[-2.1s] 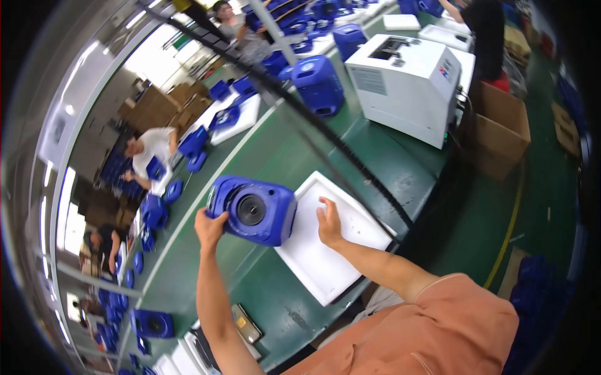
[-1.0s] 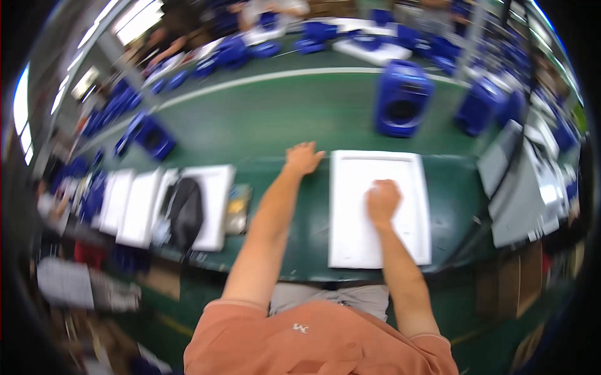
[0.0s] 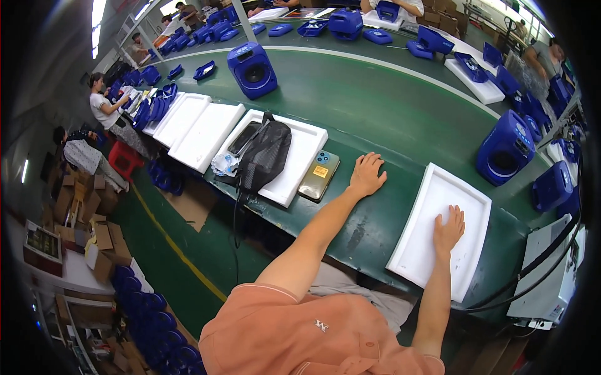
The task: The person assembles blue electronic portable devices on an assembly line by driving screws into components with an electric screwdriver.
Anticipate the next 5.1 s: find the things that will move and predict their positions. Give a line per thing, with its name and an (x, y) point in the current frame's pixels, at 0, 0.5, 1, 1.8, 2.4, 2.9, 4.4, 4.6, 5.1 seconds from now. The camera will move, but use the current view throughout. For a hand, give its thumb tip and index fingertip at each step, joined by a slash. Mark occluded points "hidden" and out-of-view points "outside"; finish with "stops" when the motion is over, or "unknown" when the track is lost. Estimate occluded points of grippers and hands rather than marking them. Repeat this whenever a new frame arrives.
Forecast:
blue portable speaker: (252, 70) (252, 70) (271, 68) (323, 76) (459, 195) (462, 203) (480, 207) stops
left hand: (385, 173)/(382, 160) (365, 139)/(360, 131) (245, 57)/(256, 67) (277, 73)/(296, 78) (452, 192)/(438, 199) (407, 244)/(416, 212) (473, 229)/(480, 192) (474, 231)/(481, 194) unknown

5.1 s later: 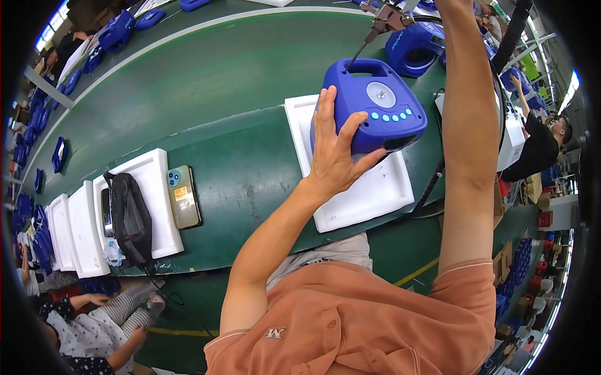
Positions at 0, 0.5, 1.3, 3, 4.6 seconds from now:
blue portable speaker: (371, 111) (371, 110) (360, 118) (366, 116) (371, 119)
hanging electric screwdriver: (390, 11) (372, 16) (433, 12) (445, 40) (444, 61)

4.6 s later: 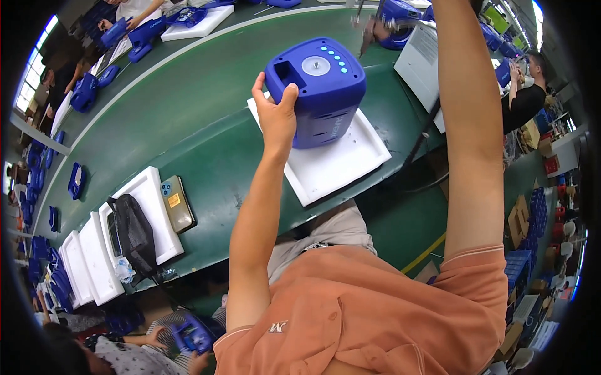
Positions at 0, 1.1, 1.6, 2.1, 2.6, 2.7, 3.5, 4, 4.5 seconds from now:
blue portable speaker: (316, 92) (320, 83) (316, 100) (274, 133) (303, 16) (309, 15) (290, 21) stops
hanging electric screwdriver: (369, 21) hidden (391, 24) outside outside stops
left hand: (294, 84)/(263, 74) (299, 81)/(267, 72) (267, 118)/(267, 113) (213, 172)/(225, 152) (246, 21)/(250, 27) (263, 10)/(262, 22) (219, 141)/(216, 152) stops

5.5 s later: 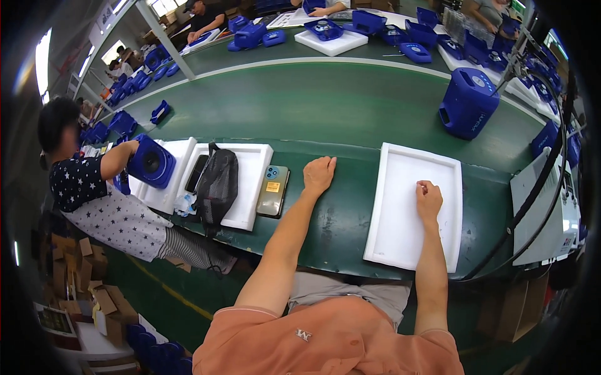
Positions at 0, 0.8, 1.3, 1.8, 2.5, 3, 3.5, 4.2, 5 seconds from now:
left hand: (336, 159)/(328, 165) (338, 161)/(329, 168) (337, 161)/(330, 168) (337, 161)/(330, 168) (337, 162)/(330, 168) (337, 162)/(330, 168) (343, 160)/(328, 171) (340, 160)/(330, 169) (341, 163)/(329, 142)
right hand: (419, 185)/(420, 183) (420, 186)/(420, 184) (420, 186)/(420, 184) (420, 186)/(420, 184) (421, 186)/(420, 185) (420, 186)/(420, 185) (419, 188)/(419, 186) (421, 190)/(421, 186) (246, 276)/(240, 248)

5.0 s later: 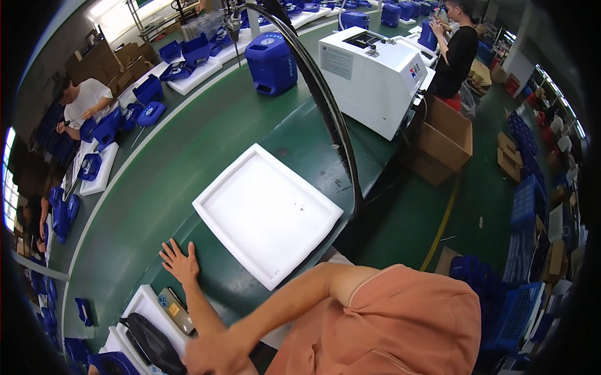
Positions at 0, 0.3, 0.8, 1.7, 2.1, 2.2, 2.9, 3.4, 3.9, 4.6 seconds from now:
right hand: outside/(194, 374) outside (190, 337)/(195, 322) outside outside outside (243, 197)/(238, 180) (231, 204)/(229, 186) stops

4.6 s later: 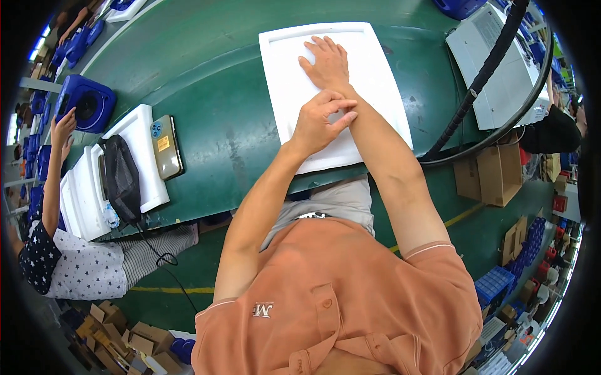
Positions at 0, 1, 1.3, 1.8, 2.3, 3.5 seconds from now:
blue portable speaker: (87, 104) (87, 104) (87, 104) (87, 104) (87, 104) (107, 58)
left hand: (353, 112)/(352, 104) (316, 69)/(310, 65) (292, 57)/(297, 64) (269, 56)/(277, 65) (278, 66)/(283, 68) (105, 66)/(94, 44)

